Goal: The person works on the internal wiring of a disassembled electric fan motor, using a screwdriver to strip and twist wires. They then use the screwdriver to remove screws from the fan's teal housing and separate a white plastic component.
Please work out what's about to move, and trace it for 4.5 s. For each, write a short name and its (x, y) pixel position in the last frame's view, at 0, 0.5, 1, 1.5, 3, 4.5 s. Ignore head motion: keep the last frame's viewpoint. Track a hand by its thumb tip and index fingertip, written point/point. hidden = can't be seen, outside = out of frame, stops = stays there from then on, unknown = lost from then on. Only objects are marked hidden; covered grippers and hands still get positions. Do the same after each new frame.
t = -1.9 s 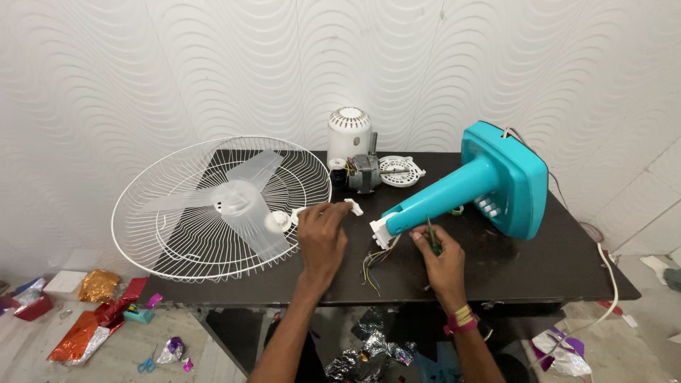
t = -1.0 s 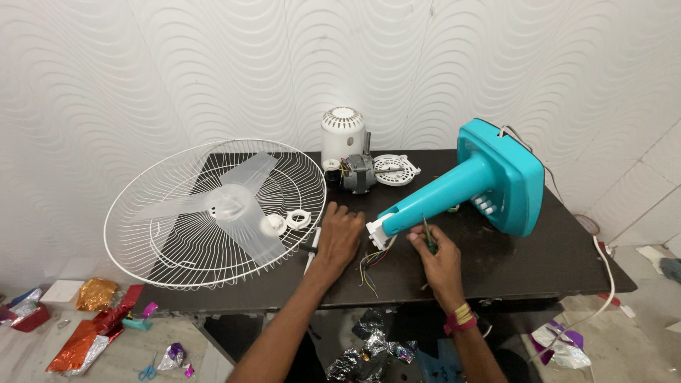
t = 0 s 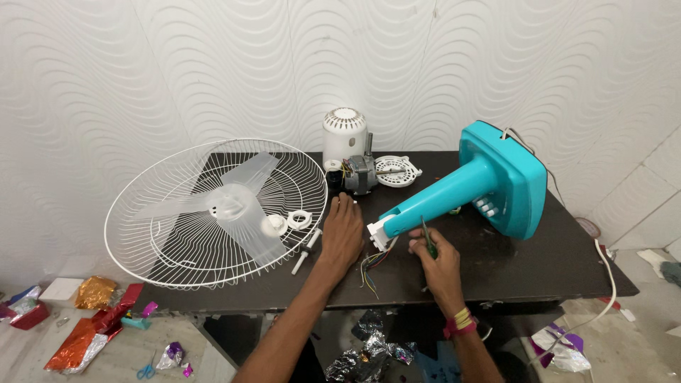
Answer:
teal fan stand housing: (477, 182) (470, 180) (449, 161) (467, 174) (460, 168) (441, 158)
green screwdriver: (429, 242) (435, 231) (419, 241) (417, 246) (406, 239) (419, 229)
left hand: (356, 234)/(349, 208) (391, 228)/(386, 205) (383, 217)/(381, 205) (386, 225)/(387, 214) (387, 225)/(384, 220) (380, 219)/(373, 228)
right hand: (413, 241)/(412, 235) (432, 236)/(429, 217) (413, 237)/(411, 224) (413, 246)/(408, 235) (408, 244)/(410, 244) (417, 225)/(429, 228)

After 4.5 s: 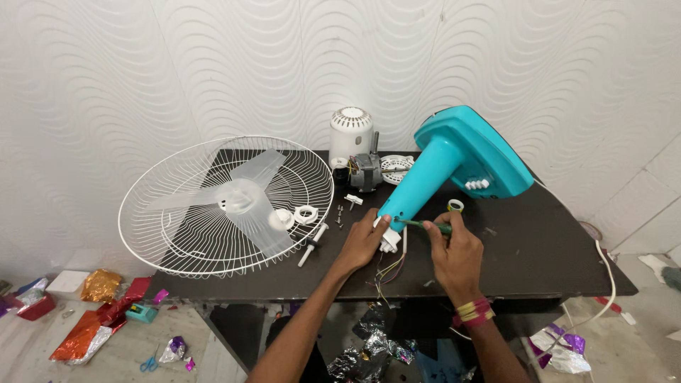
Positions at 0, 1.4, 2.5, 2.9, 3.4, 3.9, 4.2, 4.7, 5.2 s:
green screwdriver: (428, 226) (420, 218) stops
right hand: (426, 222)/(438, 226) (411, 223)/(424, 199) (411, 223)/(422, 197) (417, 220)/(424, 197) (418, 217)/(425, 190) (423, 214)/(426, 192) (420, 219)/(434, 192) (422, 217)/(432, 194) (421, 218)/(431, 199)

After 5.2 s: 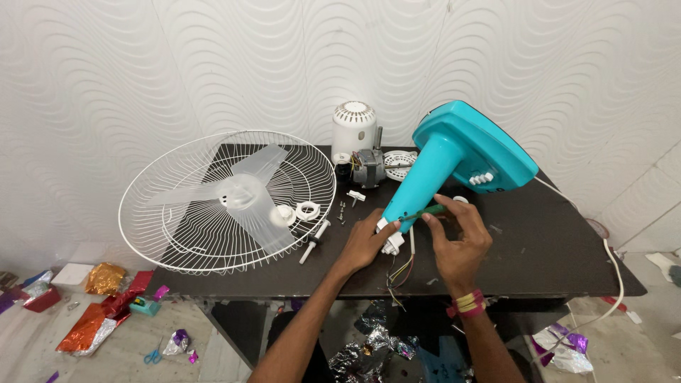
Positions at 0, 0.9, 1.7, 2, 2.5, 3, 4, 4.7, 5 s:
right hand: (426, 215)/(437, 195) (424, 217)/(435, 202) (425, 213)/(440, 190) (426, 213)/(441, 198) (429, 212)/(449, 195) (430, 219)/(450, 207) (430, 224)/(449, 199) (420, 222)/(440, 208) (425, 221)/(441, 202)

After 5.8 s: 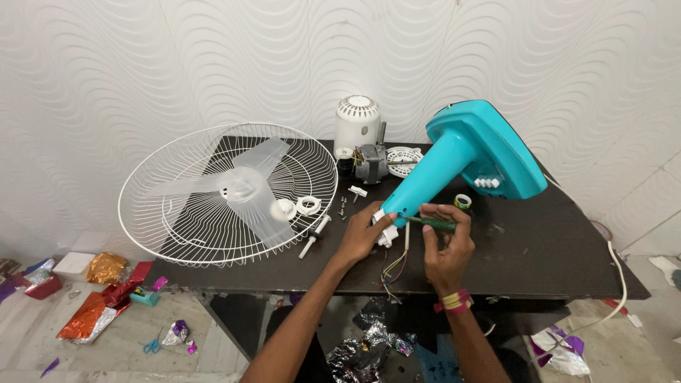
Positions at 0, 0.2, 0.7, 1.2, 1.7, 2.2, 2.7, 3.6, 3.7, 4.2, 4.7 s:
teal fan stand housing: (462, 153) (462, 154) (461, 155) (463, 156) (438, 150) (432, 148) stops
green screwdriver: (431, 222) (431, 222) (433, 225) (433, 225) (449, 240) hidden hidden (415, 188) (425, 192) hidden hidden
white plastic neck joint: (386, 232) (386, 232) (385, 233) (383, 232) (379, 229) (381, 226) (372, 223) (374, 219) (372, 219) (372, 218) (373, 210)
long metal bolt: hidden hidden hidden hidden (392, 208) (386, 204) (380, 200) (393, 181) (403, 182) hidden hidden
left hand: (394, 213)/(392, 204) (394, 213)/(392, 204) (394, 213)/(392, 207) (394, 218)/(389, 207) (387, 210)/(377, 204) (387, 213)/(373, 201) (376, 209)/(373, 205) (376, 205)/(374, 200) (376, 206)/(373, 200) (373, 205)/(373, 197) (368, 201)/(375, 198)
right hand: (426, 223)/(440, 206) (421, 220)/(440, 205) (424, 224)/(446, 210) (425, 223)/(446, 209) (445, 224)/(452, 214) (394, 218)/(393, 201) (385, 214)/(388, 195) (397, 184)/(401, 181) (407, 187)/(409, 183) (405, 224)/(405, 220) (387, 225)/(387, 213)

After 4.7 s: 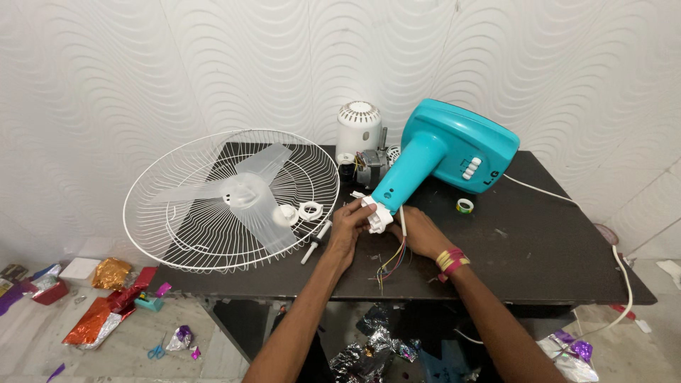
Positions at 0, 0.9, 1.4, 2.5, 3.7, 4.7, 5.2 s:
teal fan stand housing: (436, 152) (437, 151) (442, 153) (489, 156) (497, 158) stops
green screwdriver: hidden (423, 212) (428, 217) (449, 205) hidden (415, 201) (409, 204)
white plastic neck joint: (377, 215) (369, 211) (375, 213) (373, 204) (406, 202) (395, 198) (392, 201)
left hand: (372, 206)/(379, 203) (379, 214)/(375, 201) (382, 218)/(380, 201) (380, 208)/(367, 194) (416, 218)/(402, 187) (364, 240)/(365, 223) (361, 240)/(362, 220)
right hand: (391, 230)/(391, 218) (415, 187)/(410, 195) (415, 180)/(411, 188) (449, 171)/(445, 182) (462, 178)/(454, 190) (403, 198)/(405, 186) (406, 206)/(407, 199)

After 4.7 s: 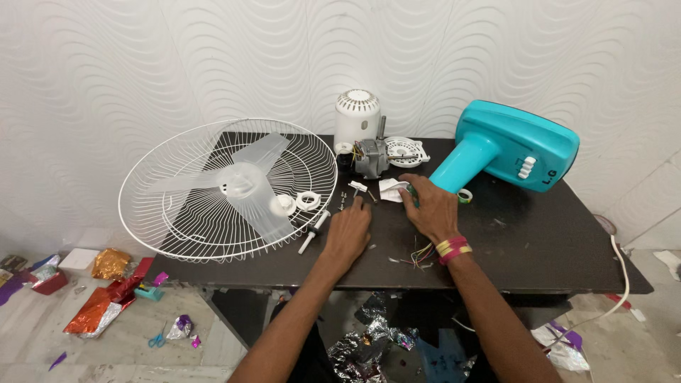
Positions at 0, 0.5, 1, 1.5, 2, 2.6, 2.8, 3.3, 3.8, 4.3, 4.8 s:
green screwdriver: (412, 191) (405, 195) (394, 205) (359, 188) (374, 181) (382, 202) (386, 197) (400, 194) (402, 194) (408, 190) (407, 190)
white plastic neck joint: (392, 189) (388, 192) (367, 188) (330, 174) (313, 181) stops
left hand: (361, 231)/(362, 215) (357, 231)/(359, 211) (357, 231)/(356, 215) (363, 235)/(356, 212) (360, 232)/(356, 211) (356, 234)/(352, 211) (350, 225)/(351, 208) (362, 200)/(362, 193) (364, 202)/(362, 196) (368, 205)/(366, 199) (368, 206)/(369, 195)
right hand: (400, 189)/(402, 177) (402, 197)/(404, 190) (379, 198)/(381, 191) (348, 183)/(345, 174) (373, 184)/(360, 169) (380, 206)/(374, 198) (385, 204)/(379, 192) (382, 194)/(374, 187) (378, 197)/(381, 190) (382, 189)/(381, 188) (381, 190)/(381, 190)

